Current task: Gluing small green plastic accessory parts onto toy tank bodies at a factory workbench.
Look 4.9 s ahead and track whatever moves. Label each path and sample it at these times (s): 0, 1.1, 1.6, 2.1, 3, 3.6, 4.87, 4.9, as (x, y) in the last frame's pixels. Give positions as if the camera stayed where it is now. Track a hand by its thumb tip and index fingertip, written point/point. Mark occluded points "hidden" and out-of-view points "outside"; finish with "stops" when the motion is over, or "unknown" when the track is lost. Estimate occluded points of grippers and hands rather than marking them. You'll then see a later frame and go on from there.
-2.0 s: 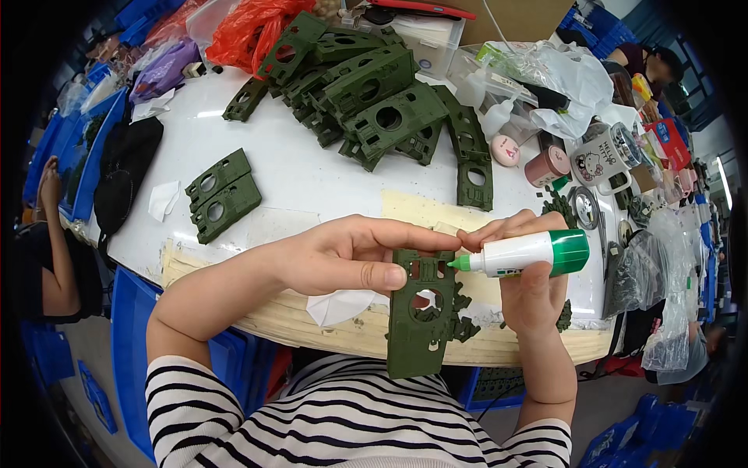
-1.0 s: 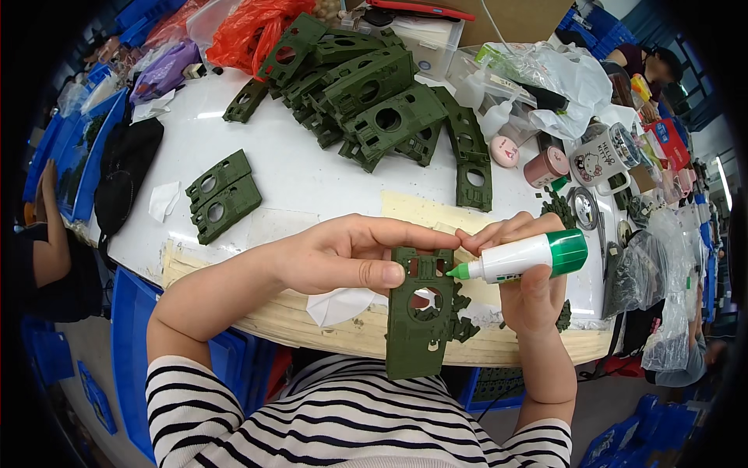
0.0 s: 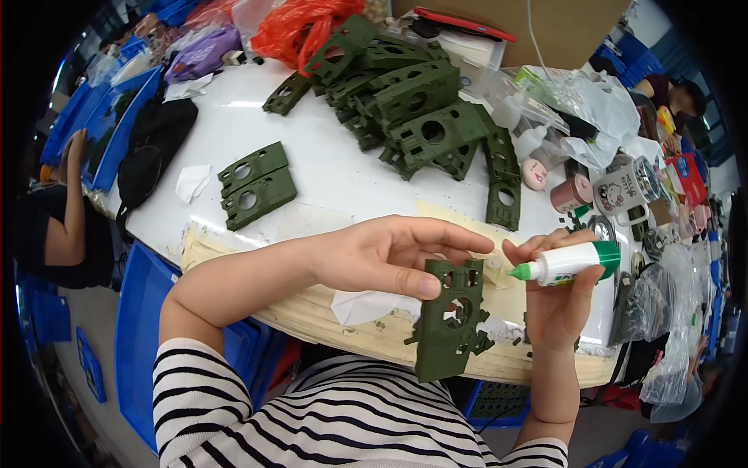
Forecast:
white and green glue pen: (569, 262) (571, 271) (572, 275) (586, 282) (565, 267) stops
green toy tank body: (450, 319) (264, 237) (263, 212) stops
green toy tank body: (439, 132) (439, 132) (439, 132) (456, 132) (467, 257) stops
left hand: (438, 298)/(482, 244) (258, 258)/(237, 218) (323, 217)/(300, 175) (436, 164)/(431, 140) (435, 285)/(466, 223) stops
right hand: (608, 269)/(556, 248) (605, 278)/(563, 253) (600, 286)/(561, 252) (616, 306)/(576, 255) (577, 287)/(563, 238) (563, 286)/(558, 241) (572, 285)/(560, 238) (573, 285)/(561, 239)

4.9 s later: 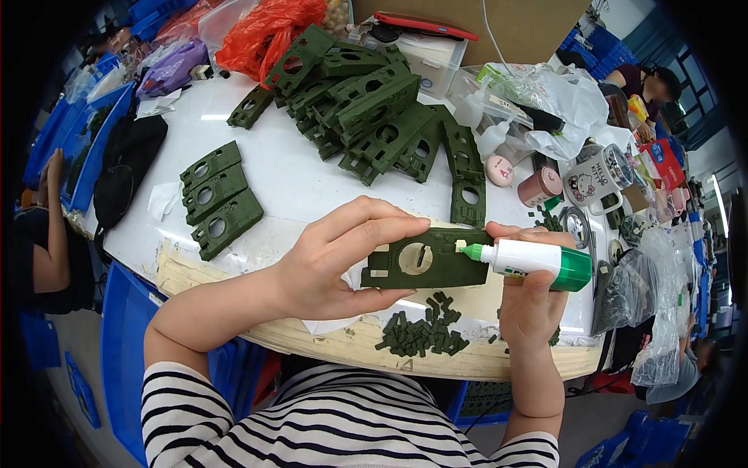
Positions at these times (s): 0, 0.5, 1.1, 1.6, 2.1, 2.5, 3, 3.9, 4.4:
white and green glue pen: (529, 261) (525, 262) (524, 262) (542, 249) (507, 283) (499, 283) (488, 283) (497, 282) (486, 289)
green toy tank body: (424, 259) (423, 258) (422, 260) (421, 242) (415, 306) (413, 316) stops
left hand: (402, 290)/(423, 225) (402, 289)/(425, 225) (401, 291)/(422, 225) (398, 273)/(408, 184) (407, 289)/(446, 237) (406, 303)/(443, 260) (409, 301)/(449, 257) stops
right hand: (540, 279)/(527, 233) (535, 278)/(523, 236) (535, 278)/(520, 236) (578, 260)/(535, 231) (523, 317)/(501, 250) unknown

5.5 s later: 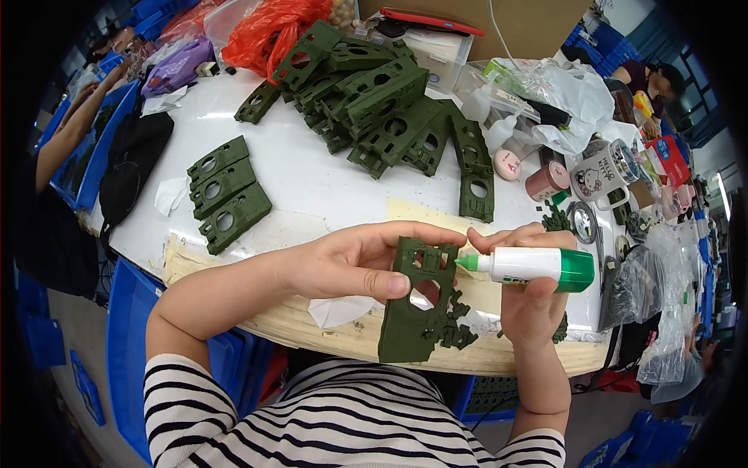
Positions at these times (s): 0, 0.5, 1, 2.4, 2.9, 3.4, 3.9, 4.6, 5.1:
white and green glue pen: (528, 266) (523, 267) (526, 268) (562, 256) (574, 255) (572, 254) (575, 250) (594, 242) (544, 252)
green toy tank body: (417, 301) (415, 302) (414, 302) (430, 288) (195, 135) (208, 152) stops
green toy tank body: (306, 54) (306, 54) (306, 54) (306, 54) (306, 54) (306, 54) (315, 46) (463, 213) (442, 250)
left hand: (412, 287)/(453, 240) (411, 289)/(457, 240) (412, 287)/(457, 238) (399, 311)/(428, 225) (192, 135)/(177, 124) (197, 146)/(193, 144) (312, 76)/(300, 42) (425, 245)/(455, 170) (410, 284)/(441, 219)
right hand: (545, 287)/(519, 239) (534, 286)/(516, 242) (544, 288)/(519, 242) (598, 273)/(555, 236) (607, 271)/(566, 230) (606, 271)/(565, 233) (607, 269)/(570, 229) (620, 262)/(584, 221) (557, 270)/(536, 225)

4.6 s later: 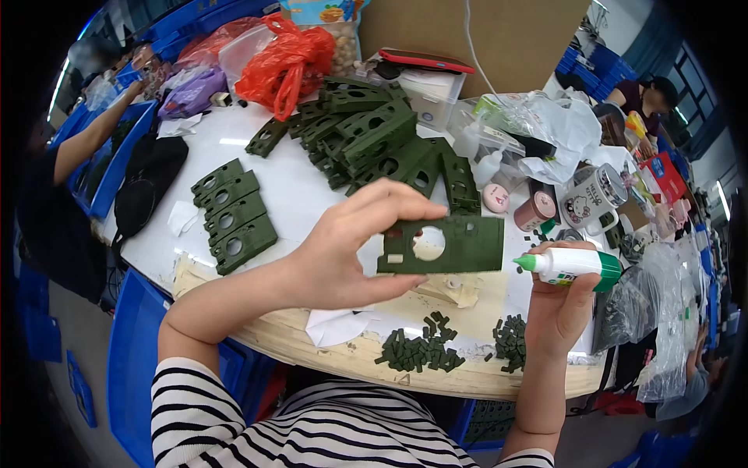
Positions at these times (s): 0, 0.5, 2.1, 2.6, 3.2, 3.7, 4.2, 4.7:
white and green glue pen: (570, 267) (519, 277) (514, 281) (513, 282) (528, 282) (543, 278) (484, 297) (478, 300)
green toy tank body: (441, 245) (424, 278) hidden hidden (424, 277) (413, 301) (410, 328) (410, 327)
left hand: (410, 273)/(435, 207) (397, 308)/(424, 250) unknown
right hand: (595, 283)/(562, 247) (528, 293)/(513, 254) (518, 299)/(510, 258) (514, 302)/(509, 259) (549, 299)/(519, 260) (569, 297)/(531, 257) (483, 331)/(479, 273) (467, 336)/(472, 276)

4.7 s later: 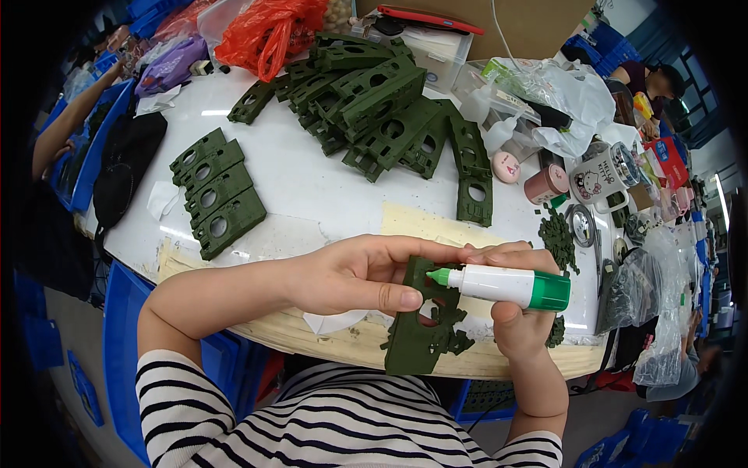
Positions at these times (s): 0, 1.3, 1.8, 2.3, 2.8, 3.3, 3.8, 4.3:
white and green glue pen: (501, 285) (498, 287) (503, 285) (519, 279) (534, 274) stops

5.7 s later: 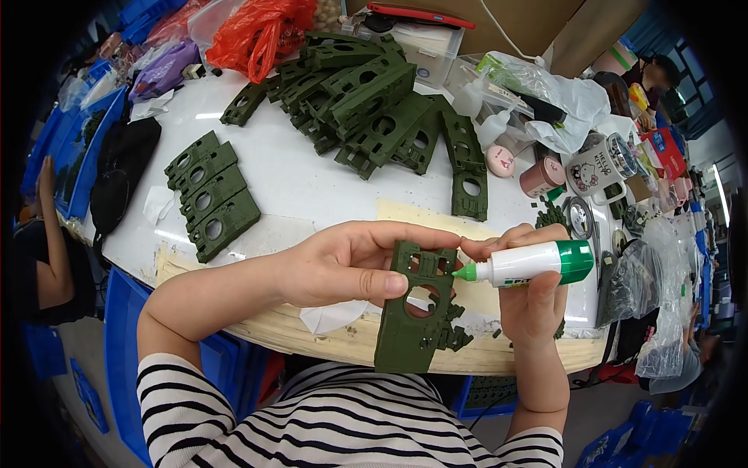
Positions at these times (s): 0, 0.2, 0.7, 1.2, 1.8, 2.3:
white and green glue pen: (527, 264) (525, 264) (527, 265) (525, 265) (572, 233) (566, 239)
green toy tank body: (415, 307) (414, 307) (415, 308) (414, 308) (408, 244) (253, 257)
left hand: (411, 279)/(453, 240) (412, 281)/(453, 239) (409, 282)/(455, 241) (409, 283)/(452, 239) (391, 262)/(409, 170) (250, 280)/(212, 232)
right hand: (555, 278)/(512, 240) (553, 278)/(512, 240) (551, 279)/(512, 240) (549, 275)/(513, 241) (609, 240)/(568, 214) (605, 245)/(565, 217)

